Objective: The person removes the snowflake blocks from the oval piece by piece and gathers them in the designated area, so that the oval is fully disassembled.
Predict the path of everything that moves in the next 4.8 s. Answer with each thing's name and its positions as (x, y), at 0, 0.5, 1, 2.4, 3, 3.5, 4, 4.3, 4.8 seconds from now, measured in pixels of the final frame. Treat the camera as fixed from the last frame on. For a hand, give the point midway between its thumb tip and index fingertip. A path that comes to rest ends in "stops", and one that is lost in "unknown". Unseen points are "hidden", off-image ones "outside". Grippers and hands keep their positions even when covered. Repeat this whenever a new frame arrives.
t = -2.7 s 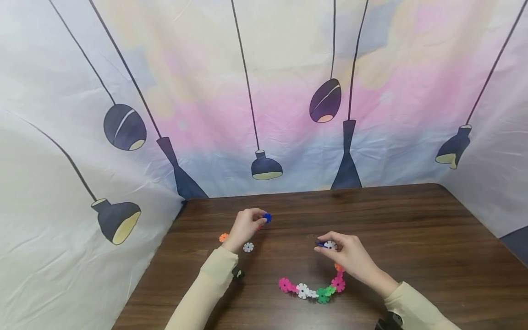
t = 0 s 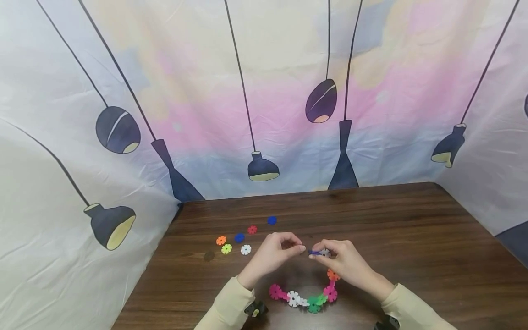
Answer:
brown snowflake block: (308, 250) (308, 250) (310, 248) hidden hidden (262, 234) (261, 239) (262, 241) hidden
blue snowflake block: (315, 253) (316, 252) (319, 251) (318, 246) (323, 245) (321, 249) (316, 253) (315, 251) (317, 248)
multicolored snowflake block chain: (315, 303) (314, 301) (313, 299) (316, 293) (328, 295) (329, 299) (326, 304) (326, 301) (325, 297)
left hand: (299, 250) (299, 248) (300, 246) (275, 227) (237, 208) (255, 232) (250, 242) (250, 241) (264, 232)
right hand: (306, 258) (306, 257) (307, 256) (312, 252) (317, 250) (313, 253) (307, 256) (309, 251) (312, 249)

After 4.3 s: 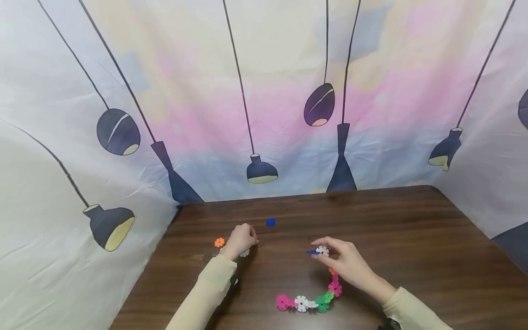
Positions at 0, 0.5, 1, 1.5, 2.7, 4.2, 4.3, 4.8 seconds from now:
blue snowflake block: (313, 252) (314, 249) (313, 250) (313, 251) (306, 249) (302, 252) (302, 251) (292, 239)
white snowflake block: (323, 251) (323, 249) (323, 250) (322, 251) (316, 249) (312, 251) (312, 249) (318, 241)
left hand: (248, 242) (262, 234) (293, 247) (303, 256) (299, 253) (297, 256) (298, 255) (288, 243)

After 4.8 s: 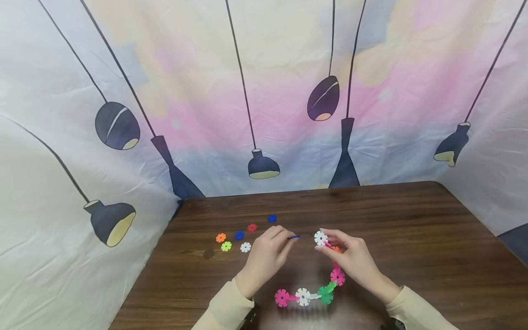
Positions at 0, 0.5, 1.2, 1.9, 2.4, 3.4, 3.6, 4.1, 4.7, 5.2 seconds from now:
blue snowflake block: (295, 237) (261, 229) (229, 239) (225, 259) stops
white snowflake block: (321, 238) (319, 239) (318, 240) (317, 242) (317, 243) (312, 244) (309, 245) (304, 248) (302, 253) (301, 255)
pink snowflake block: (328, 245) (327, 244) (326, 245) (325, 247) (325, 247) (320, 248) (318, 249) (314, 251) (311, 255) (310, 258)
left hand: (290, 240) (255, 229) (222, 240) (218, 260) (219, 261) (261, 238) (272, 237) (285, 244) (292, 252) (292, 255)
right hand: (313, 243) (313, 241) (314, 243) (313, 246) (312, 247) (311, 253) (307, 254) (303, 253) (300, 259) (301, 263)

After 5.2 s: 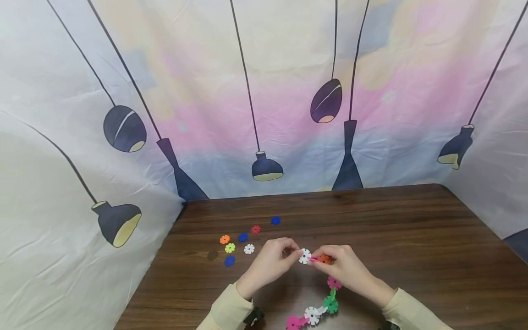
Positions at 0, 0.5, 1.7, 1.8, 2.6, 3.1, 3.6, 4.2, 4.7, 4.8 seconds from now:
white snowflake block: (304, 256) (305, 258) (304, 254) (291, 240) (262, 223) (267, 235) (270, 243) stops
pink snowflake block: (314, 259) (314, 260) (315, 257) (318, 255) (321, 251) (318, 254) (315, 251) (314, 253) stops
multicolored snowflake block chain: (331, 304) (329, 307) (330, 301) (333, 299) (332, 290) (331, 290) (329, 286) (328, 286) (327, 291) (327, 291)
left hand: (296, 256) (295, 257) (291, 250) (280, 240) (251, 223) (257, 234) (259, 243) (257, 243) stops
right hand: (304, 264) (305, 267) (305, 262) (308, 261) (313, 255) (310, 259) stops

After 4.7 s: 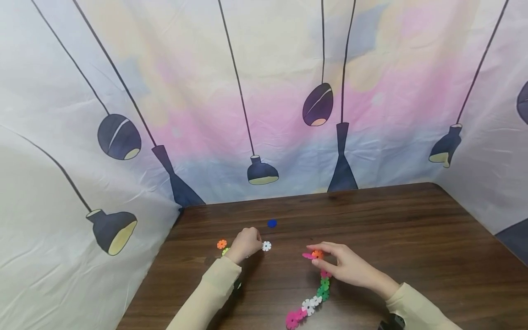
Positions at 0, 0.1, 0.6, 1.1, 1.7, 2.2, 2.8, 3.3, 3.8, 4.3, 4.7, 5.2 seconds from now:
pink snowflake block: (308, 256) (308, 256) (308, 258) (307, 258) (307, 257) (306, 260) (305, 263) (303, 260) (304, 260) (304, 264) stops
multicolored snowflake block chain: (323, 291) (323, 292) (322, 292) (320, 294) (319, 295) (318, 302) (314, 304) (316, 299) (316, 301) (315, 309) (315, 311) (321, 310)
left hand: (251, 248) (251, 248) (249, 245) (254, 239) (274, 245) (290, 259) (297, 266) (296, 263) (295, 264) (299, 268) stops
right hand: (303, 257) (303, 257) (303, 258) (303, 261) (304, 262) (304, 265) (302, 267) (302, 264) (305, 264) (305, 271) stops

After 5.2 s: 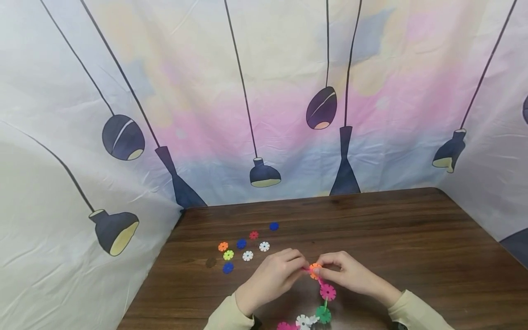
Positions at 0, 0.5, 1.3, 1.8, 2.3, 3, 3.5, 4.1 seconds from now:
multicolored snowflake block chain: (323, 314) (321, 308) (325, 311) (326, 312) (335, 310) (337, 315) (337, 307) (334, 305)

